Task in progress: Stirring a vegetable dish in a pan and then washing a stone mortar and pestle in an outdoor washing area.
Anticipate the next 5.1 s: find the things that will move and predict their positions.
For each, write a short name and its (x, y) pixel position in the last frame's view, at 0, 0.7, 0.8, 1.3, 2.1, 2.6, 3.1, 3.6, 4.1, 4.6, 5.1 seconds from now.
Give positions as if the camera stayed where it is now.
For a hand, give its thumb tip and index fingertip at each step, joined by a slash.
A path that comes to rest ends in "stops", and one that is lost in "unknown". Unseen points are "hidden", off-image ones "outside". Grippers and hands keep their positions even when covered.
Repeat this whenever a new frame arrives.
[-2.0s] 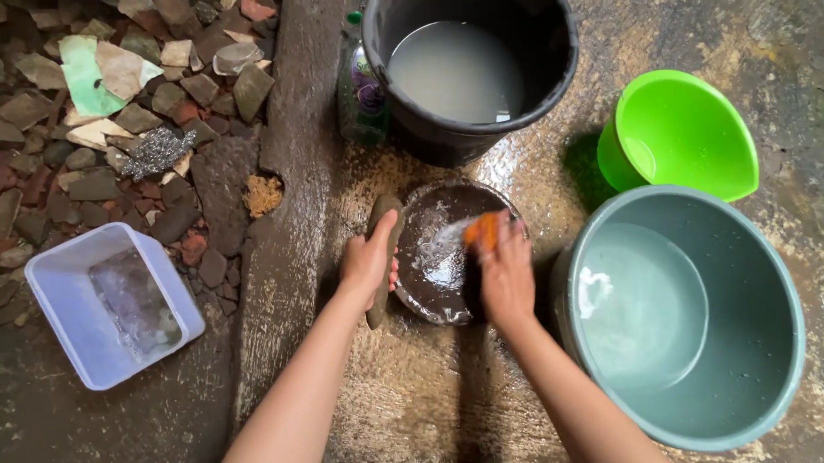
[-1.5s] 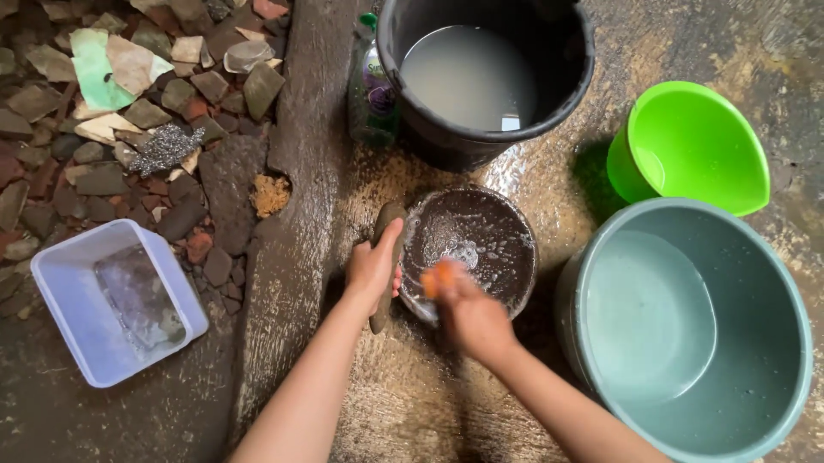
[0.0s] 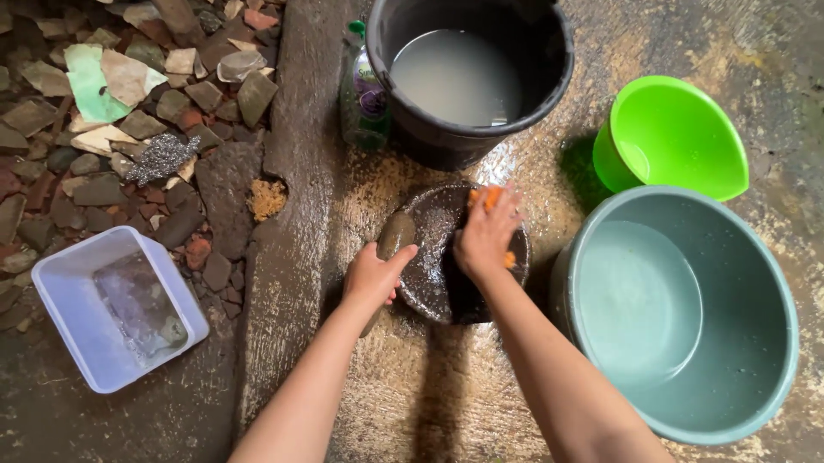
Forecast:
orange mesh scrubber: (489, 201) (473, 218) (445, 214) (91, 348) (129, 352) stops
stone pestle: (386, 261) (402, 274) (403, 282) (384, 306) (352, 331) (352, 331) (352, 331) (352, 331) (352, 331) (352, 331) (384, 266)
dark stone mortar: (458, 252) (437, 268) (428, 277) (426, 311) (426, 311) (426, 311) (426, 311) (426, 311) (426, 311) (426, 311) (421, 273)
left hand: (416, 249)/(394, 262) (427, 294)/(405, 260) (424, 303)/(403, 267) (385, 276)/(363, 258) (264, 300)/(282, 281) (438, 256)/(446, 254) (424, 297)/(432, 293) (434, 267)/(442, 269) (414, 246)/(417, 246) (413, 282)/(421, 273) (405, 273)/(380, 264)
right hand: (474, 229)/(494, 181) (490, 241)/(473, 224) (463, 235)/(440, 207) (143, 328)/(134, 293) (368, 274)/(364, 260) (557, 323)/(547, 327) (525, 314)/(525, 322) (528, 288)/(511, 291) (567, 316)/(573, 319) (437, 270)/(426, 267) (428, 315)/(405, 282)

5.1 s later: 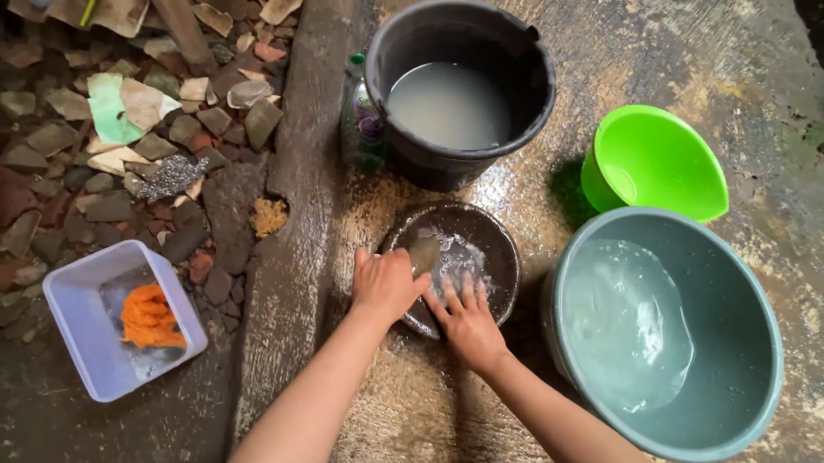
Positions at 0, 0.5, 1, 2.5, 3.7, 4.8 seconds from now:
stone pestle: (407, 266) (405, 243) (393, 253) hidden hidden (334, 436)
dark stone mortar: (451, 268) (443, 251) (424, 241) hidden hidden (459, 317)
steel saucepan with black handle: hidden hidden hidden outside outside (147, 316)
left hand: (428, 276)/(401, 267) (429, 250)/(402, 241) (418, 269)/(396, 245) outside outside (99, 416)/(99, 445)
right hand: (452, 323)/(427, 287) (453, 310)/(426, 263) (442, 302)/(420, 272) outside outside (339, 237)/(344, 252)

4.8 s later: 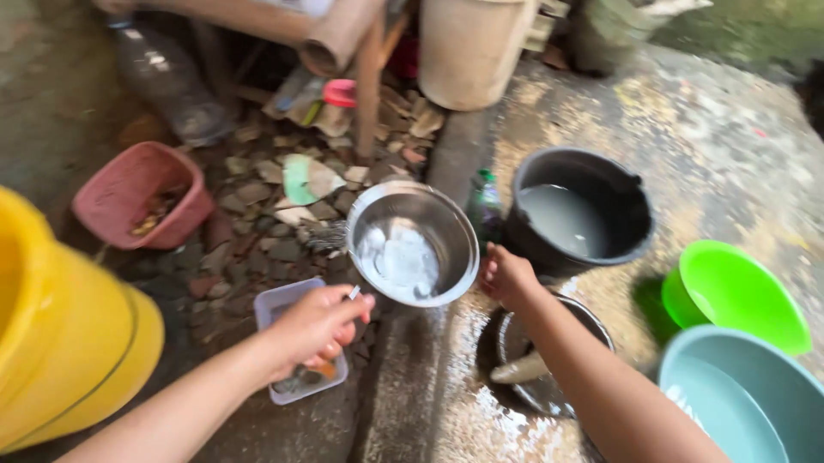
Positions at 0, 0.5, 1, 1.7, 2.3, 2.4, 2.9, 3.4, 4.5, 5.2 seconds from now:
stone pestle: (525, 368) (568, 353) (591, 325) (580, 334) (602, 305) (608, 298) (637, 267) (652, 280) (583, 318) (577, 321)
dark stone mortar: (556, 354) (556, 354) (556, 354) (562, 340) (564, 313) (557, 319) (582, 297) (580, 299) (584, 332) (584, 332)
steel saucepan with black handle: (412, 243) (538, 300) (543, 310) (541, 270) (491, 270) (495, 271) (573, 260) (609, 246) (548, 275) (565, 275)
left hand: (368, 299)/(358, 320) (477, 332)/(460, 345) (480, 338)/(461, 347) (482, 311)/(461, 324) (442, 316)/(427, 329) (450, 314)/(434, 329) (534, 314)/(526, 326) (559, 302)/(542, 309) (513, 330)/(493, 321) (498, 349)/(497, 330)
right hand: (490, 246)/(493, 260) (546, 334)/(562, 360) (556, 318)/(537, 313) (525, 389)/(549, 355) (554, 349)/(563, 336) (567, 337)/(576, 329) (598, 307)/(608, 316) (586, 322)/(583, 316) (523, 341)/(534, 308) (526, 324)/(542, 306)

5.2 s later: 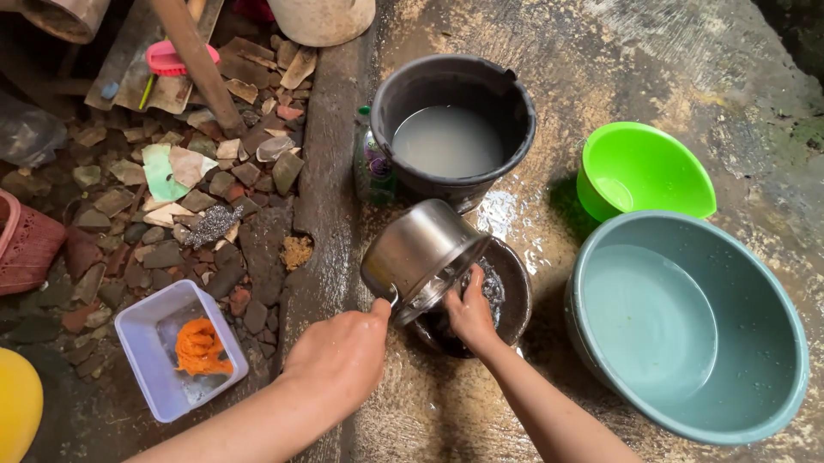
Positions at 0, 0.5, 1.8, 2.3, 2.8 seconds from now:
stone pestle: (456, 298) (445, 327) (150, 243) (218, 225) (390, 240)
steel saucepan with black handle: (424, 258) (417, 263) outside outside hidden
left hand: (359, 340)/(369, 317) (324, 331)/(358, 289) outside/(16, 313) (136, 215)/(138, 213) (407, 220)/(397, 232)
right hand: (447, 291)/(467, 270) (437, 279)/(429, 293) (134, 254)/(141, 242) (211, 236)/(209, 228) (406, 250)/(408, 231)

